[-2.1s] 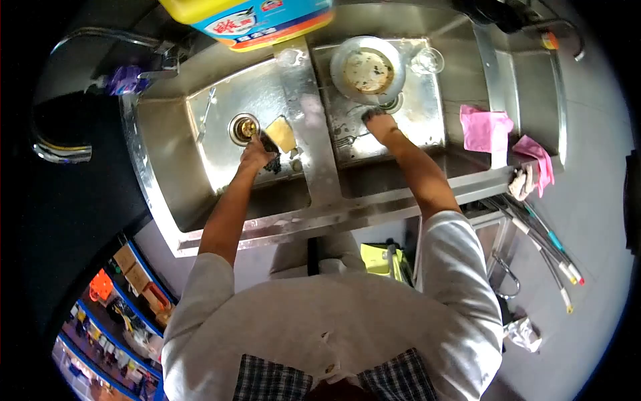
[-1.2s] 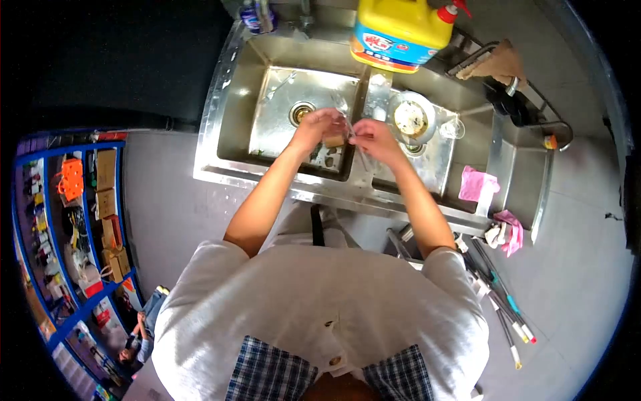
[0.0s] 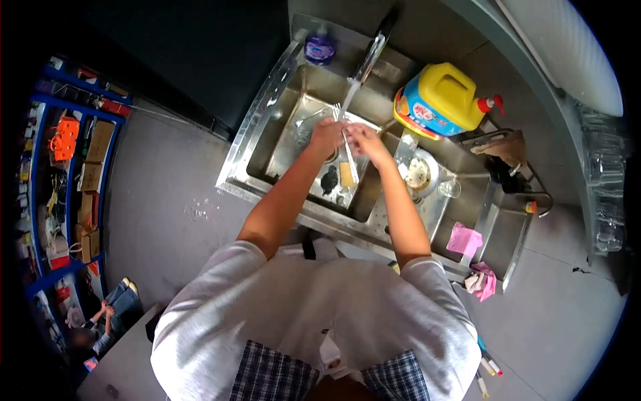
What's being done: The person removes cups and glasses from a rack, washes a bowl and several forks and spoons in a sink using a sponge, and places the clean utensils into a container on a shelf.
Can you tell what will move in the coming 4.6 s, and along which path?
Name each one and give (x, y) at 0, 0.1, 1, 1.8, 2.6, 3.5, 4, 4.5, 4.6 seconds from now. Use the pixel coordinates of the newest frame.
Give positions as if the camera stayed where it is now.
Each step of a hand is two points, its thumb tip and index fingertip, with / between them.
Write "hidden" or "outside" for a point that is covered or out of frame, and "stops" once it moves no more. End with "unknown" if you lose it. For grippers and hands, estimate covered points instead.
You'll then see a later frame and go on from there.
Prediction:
metal fork: (347, 143) (345, 143) (341, 149) (328, 147) (341, 168) (353, 160) (348, 179) (348, 144) (347, 131)
yellow and green sponge: (347, 174) (347, 174) (351, 171) (358, 109) (359, 138) (368, 131) (364, 135) (379, 137) (362, 149)
left hand: (342, 122)/(344, 123) (341, 123)/(341, 121) (344, 123)/(351, 125) (330, 127)/(330, 127) (355, 143)/(359, 151) (361, 151)/(366, 154) (363, 163)/(365, 169) (350, 136)/(358, 142) (347, 127)/(355, 130)
right hand: (351, 129)/(351, 123) (346, 150)/(343, 146) (341, 162)/(349, 161) (364, 97)/(365, 94) (365, 143)/(364, 134) (379, 138)/(370, 134) (371, 137)/(368, 135) (389, 138)/(386, 136) (376, 149)/(372, 145)

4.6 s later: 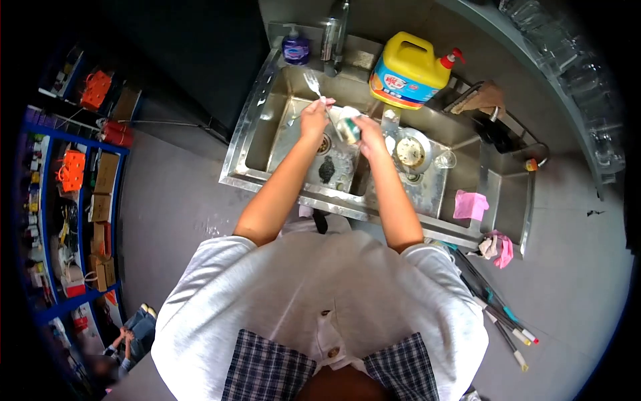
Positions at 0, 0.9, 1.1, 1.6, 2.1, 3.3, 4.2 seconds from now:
metal fork: (324, 104) (344, 119) (352, 120) (350, 111) (335, 117) (327, 118) (316, 105)
yellow and green sponge: (347, 126) (364, 140) (356, 115) (348, 105) (344, 139) hidden (392, 171)
left hand: (324, 100)/(332, 102) (331, 97)/(330, 99) (340, 98)/(338, 99) (344, 94)/(341, 94) (321, 90)/(320, 91) (315, 91)/(325, 96) (314, 83)/(312, 83)
right hand: (354, 117)/(351, 115) (359, 134)/(357, 127) (362, 106)/(357, 103) (353, 98)/(349, 98) (342, 138)/(351, 135) (327, 75)/(328, 72) (312, 103)/(311, 106)

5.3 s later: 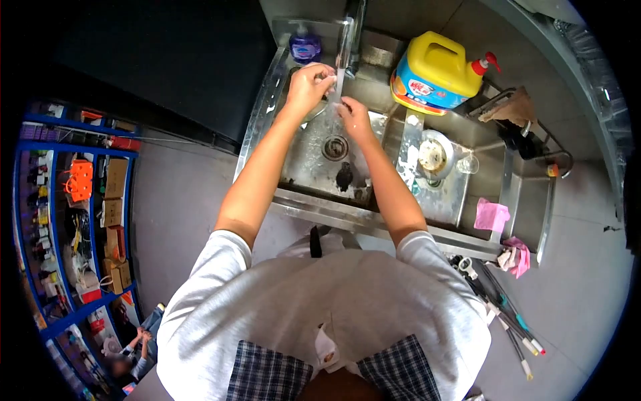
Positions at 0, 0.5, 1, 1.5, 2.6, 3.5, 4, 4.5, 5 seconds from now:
metal fork: (337, 102) (336, 112) (335, 100) (338, 107) (371, 144) hidden hidden hidden hidden
left hand: (335, 79)/(332, 79) (332, 78)/(329, 82) (323, 73)/(324, 76) (345, 98)/(340, 96) (292, 140)/(295, 147) (299, 161)/(300, 157) (281, 163)/(284, 159) (283, 164)/(286, 163) (320, 155)/(321, 157)
right hand: (336, 106)/(336, 106) (333, 99)/(328, 108) (344, 119)/(343, 129) (348, 83)/(352, 74) (373, 155)/(373, 152) unknown

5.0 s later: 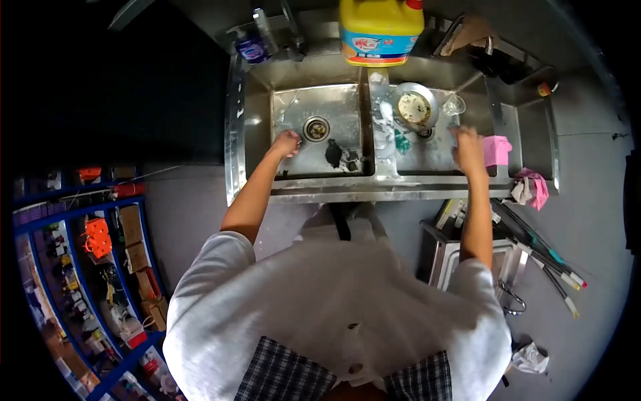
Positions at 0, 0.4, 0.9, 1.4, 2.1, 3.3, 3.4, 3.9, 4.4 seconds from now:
metal fork: (286, 109) (289, 107) (299, 111) (327, 120) (307, 106) (275, 104) (279, 98) (289, 91) (308, 107)
yellow and green sponge: (402, 142) (402, 142) (398, 130) (326, 84) (291, 105) (308, 114) (321, 98) (300, 99) (302, 106)
left hand: (296, 140)/(298, 141) (289, 119)/(278, 112) (294, 119)/(293, 121) (315, 125)/(313, 133) (271, 111)/(273, 118) (235, 101)/(237, 111) (239, 101)/(243, 110) (262, 83)/(264, 86) (308, 125)/(316, 130)
right hand: (454, 136)/(456, 127) (431, 143)/(433, 134) (399, 135)/(403, 126) (332, 92)/(334, 74) (282, 104)/(292, 105) (295, 95)/(311, 105) (310, 80)/(325, 91) (290, 89)/(304, 91) (300, 91)/(303, 97)

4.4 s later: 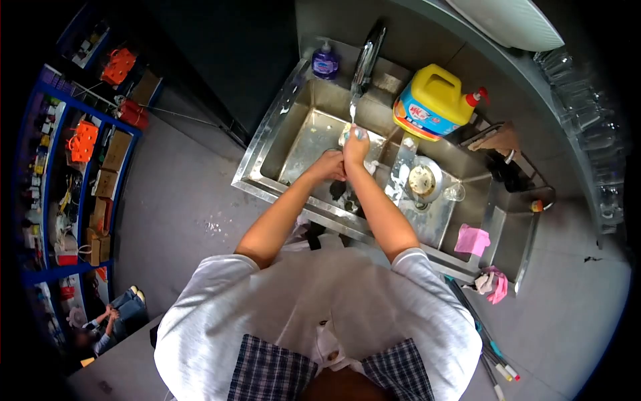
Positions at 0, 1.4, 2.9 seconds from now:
metal fork: (351, 138) (325, 137) (332, 134)
yellow and green sponge: (351, 135) (340, 112) (397, 168)
left hand: (347, 153)/(351, 161) (315, 163)/(312, 169) (323, 159)/(328, 158)
right hand: (353, 123)/(352, 128) (334, 103)/(344, 108) (349, 121)/(345, 123)

